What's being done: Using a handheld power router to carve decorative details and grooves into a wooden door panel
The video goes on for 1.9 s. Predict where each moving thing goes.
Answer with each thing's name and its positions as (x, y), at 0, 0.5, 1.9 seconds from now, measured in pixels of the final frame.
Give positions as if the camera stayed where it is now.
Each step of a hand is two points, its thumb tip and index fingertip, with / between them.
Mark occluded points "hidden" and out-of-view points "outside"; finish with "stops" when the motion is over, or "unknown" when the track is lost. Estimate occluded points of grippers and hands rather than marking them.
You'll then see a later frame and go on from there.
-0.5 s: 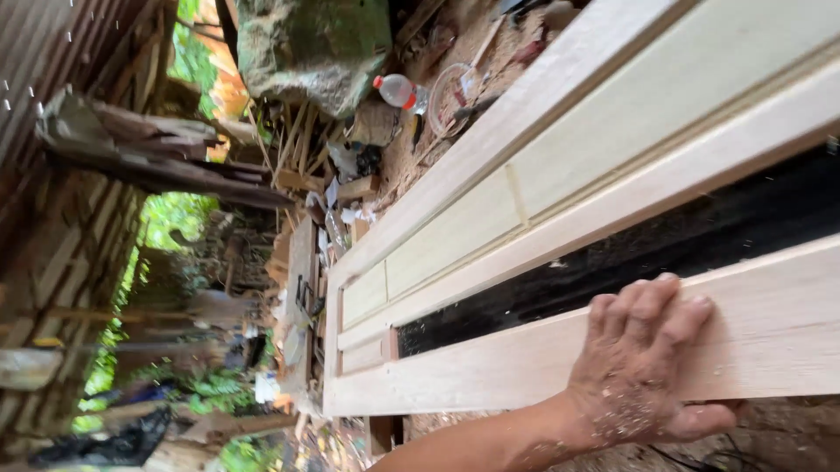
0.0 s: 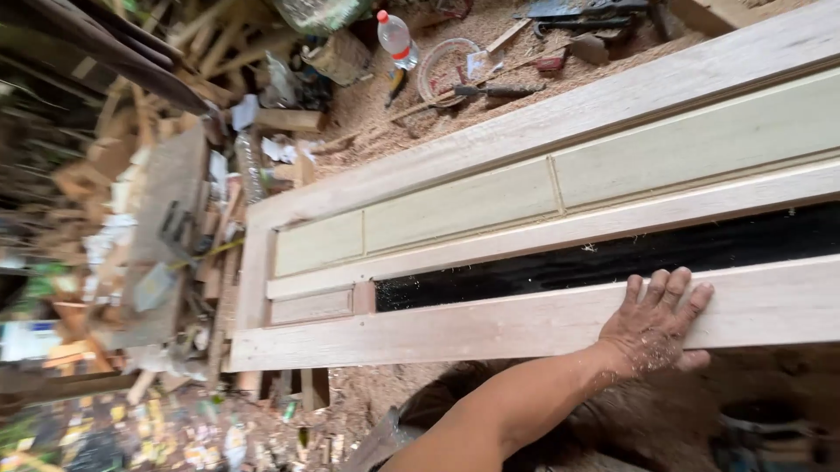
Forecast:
left hand: (709, 360)/(707, 286) (537, 363)/(537, 310) (393, 296)/(381, 260)

